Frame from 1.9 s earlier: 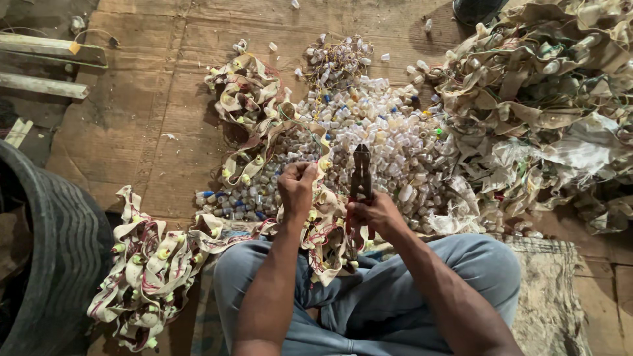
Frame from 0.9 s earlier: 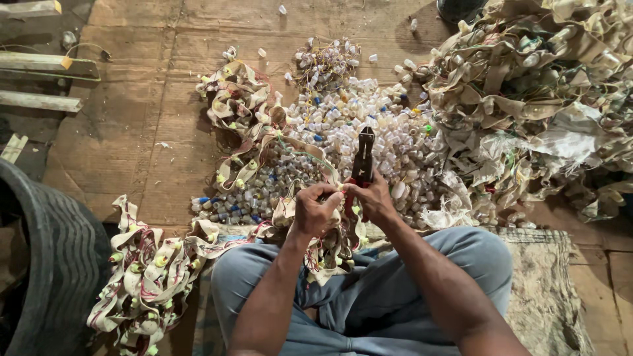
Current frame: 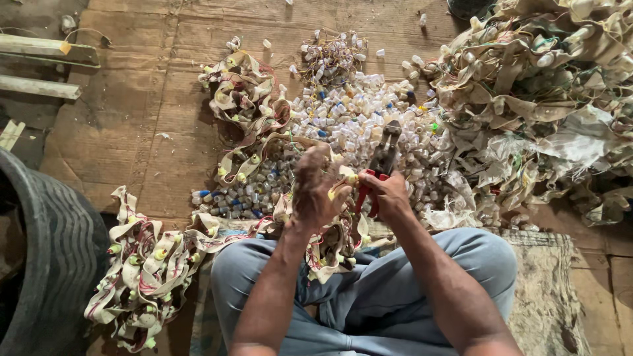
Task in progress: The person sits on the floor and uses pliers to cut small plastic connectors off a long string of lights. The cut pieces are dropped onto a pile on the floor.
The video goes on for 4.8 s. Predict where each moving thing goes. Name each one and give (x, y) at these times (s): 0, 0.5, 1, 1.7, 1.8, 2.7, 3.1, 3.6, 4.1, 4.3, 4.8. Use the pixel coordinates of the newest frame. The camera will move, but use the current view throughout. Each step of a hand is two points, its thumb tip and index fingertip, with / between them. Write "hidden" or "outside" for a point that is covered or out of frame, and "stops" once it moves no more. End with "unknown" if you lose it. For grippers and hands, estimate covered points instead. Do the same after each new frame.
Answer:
red-handled pliers: (381, 166) (381, 169) (376, 174) (373, 170) (364, 184) (345, 189) (345, 190) (359, 187) (350, 146) (336, 147) (365, 144)
left hand: (346, 186)/(338, 161) (344, 192)/(345, 185) (346, 187)/(345, 184) (313, 162)/(311, 161) (311, 162)/(310, 160) (321, 167)/(319, 165) (321, 167)/(319, 164) (300, 161)/(305, 159) (314, 169)/(318, 168) (314, 170)/(318, 169) (309, 165)/(303, 148)
right hand: (362, 175)/(366, 177) (361, 178)/(366, 175) (360, 182)/(362, 183) (368, 185)/(361, 183) (357, 197)/(351, 200) (356, 208)/(357, 192) (349, 210)/(351, 199) (352, 194)/(356, 205) (332, 166)/(341, 162) (327, 168)/(334, 160) (353, 162)/(356, 164)

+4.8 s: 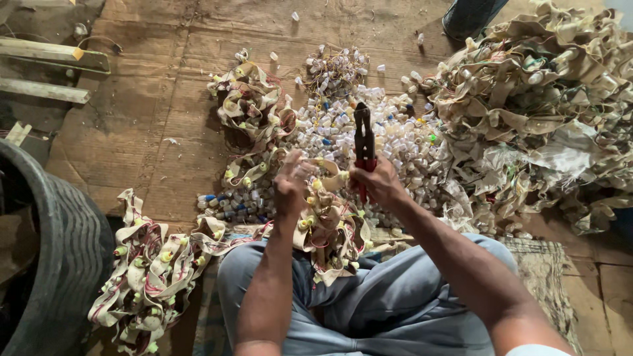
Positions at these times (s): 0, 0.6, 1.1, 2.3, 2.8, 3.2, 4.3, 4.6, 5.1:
red-handled pliers: (365, 150) (364, 162) (353, 173) (336, 190) (336, 192) (340, 192) (353, 189) (355, 185) (345, 182)
cream fabric string of lights: (328, 214) (330, 226) (325, 220) (323, 220) (325, 222) (327, 223) (322, 222) (310, 225) (315, 231)
left hand: (310, 171)/(303, 154) (336, 189)/(339, 181) (313, 169)/(313, 168) (307, 164)/(305, 167) (311, 167)/(310, 169) (315, 170)/(313, 170) (305, 173)/(304, 171) (284, 182)/(287, 181) (292, 223)/(294, 223)
right hand: (353, 168)/(356, 170) (352, 179)/(354, 167) (349, 188)/(350, 188) (351, 214)/(341, 188) (350, 216)/(335, 197) (351, 211)/(343, 197) (344, 192)/(348, 203) (351, 186)/(349, 196) (331, 196)/(335, 182)

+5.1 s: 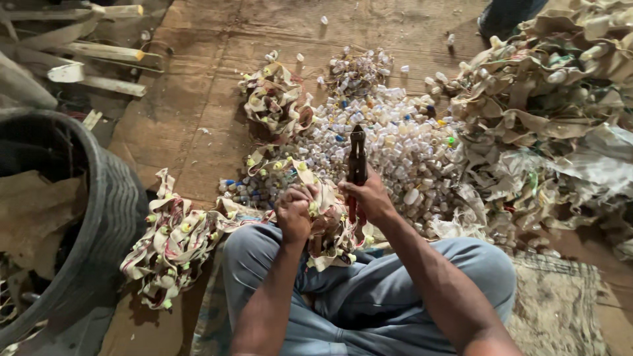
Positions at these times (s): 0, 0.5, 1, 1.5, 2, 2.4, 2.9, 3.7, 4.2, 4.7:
red-handled pliers: (357, 170) (343, 171) (344, 169) (358, 161) (363, 163) (359, 163) (359, 164) (359, 193) (372, 162) (372, 173)
left hand: (304, 203)/(306, 202) (323, 218)/(324, 218) (296, 186)/(297, 191) (331, 195)/(333, 172) (340, 188)/(336, 180) (336, 187)/(333, 178) (339, 186)/(337, 180) (327, 170)/(322, 162) stops
right hand: (342, 182)/(349, 170) (333, 188)/(337, 170) (338, 188)/(340, 168) (343, 174)/(352, 161) (344, 171)/(355, 166) (344, 173)/(354, 164) (342, 172)/(354, 162) (352, 198)/(355, 181) (369, 176)/(368, 174) (366, 202)/(361, 177)

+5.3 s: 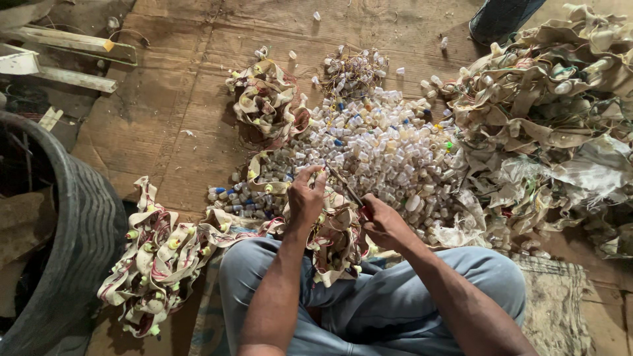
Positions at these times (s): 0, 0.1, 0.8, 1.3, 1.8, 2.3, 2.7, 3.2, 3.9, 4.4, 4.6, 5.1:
red-handled pliers: (352, 195) (350, 194) (352, 195) (357, 196) (367, 189) (371, 183) (377, 181) (363, 200) (353, 175) (351, 177) (355, 174) (380, 165)
cream fabric string of lights: (331, 223) (332, 223) (332, 223) (332, 224) (337, 225) (331, 224) (331, 226) (324, 223) (331, 230) (333, 230) (334, 229) (344, 231)
left hand: (322, 175)/(320, 169) (323, 176)/(320, 168) (321, 176)/(323, 168) (322, 178)/(322, 166) (326, 177)/(322, 164) (309, 195)/(310, 186) (327, 215)/(330, 212) (308, 198)/(298, 199) (330, 207)/(322, 192) (323, 195)/(319, 183) (328, 192)/(322, 183) (332, 204)/(332, 192)
right hand: (359, 225)/(361, 208) (362, 226)/(360, 208) (372, 218)/(364, 206) (373, 213)/(370, 200) (362, 198)/(364, 208) (372, 199)/(373, 205) (380, 200)/(382, 193) (363, 214)/(372, 219) (343, 206)/(349, 177) (338, 203)/(343, 184) (344, 196)/(347, 181) (363, 184)/(368, 174)

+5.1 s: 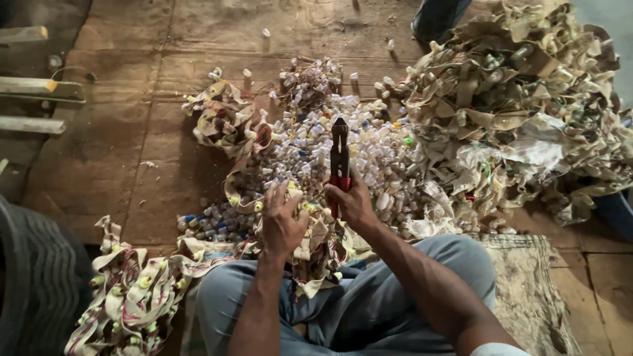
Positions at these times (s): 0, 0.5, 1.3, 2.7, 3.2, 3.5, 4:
red-handled pliers: (339, 165) (330, 175) (313, 206) (325, 187) (328, 175) (320, 173) (316, 171)
left hand: (299, 210)/(298, 198) (294, 194)/(292, 192) (278, 187)/(275, 183) (279, 191)/(278, 188) (271, 199)/(262, 193) (298, 211)/(293, 200) (301, 200)/(291, 185)
right hand: (326, 187)/(330, 176) (322, 193)/(324, 174) (327, 225)/(317, 202) (324, 203)/(329, 204) (323, 192)/(325, 191) (306, 199)/(311, 184) (309, 196)/(310, 185)

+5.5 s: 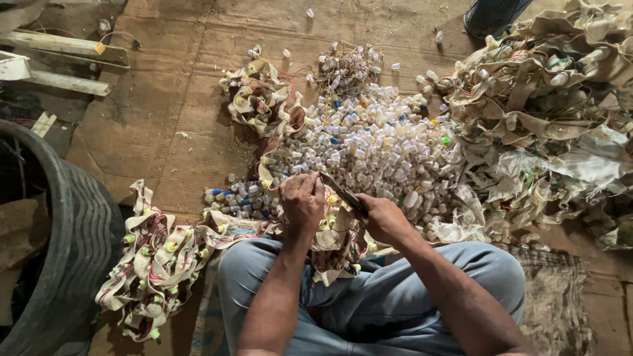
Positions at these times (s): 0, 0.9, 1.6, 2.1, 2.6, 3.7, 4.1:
red-handled pliers: (346, 197) (343, 189) (367, 178) (363, 169) (368, 169) (368, 173) (375, 198)
left hand: (318, 179)/(314, 172) (312, 177)/(312, 170) (303, 185)/(298, 189) (335, 203)/(334, 208) (328, 190)/(323, 178) (340, 190)/(336, 183) (328, 181)/(326, 177)
right hand: (357, 213)/(352, 203) (341, 195)/(340, 199) (370, 193)/(368, 197) (347, 189)/(351, 163) (353, 187)/(355, 160) (352, 184)/(359, 166) (369, 189)/(365, 185)

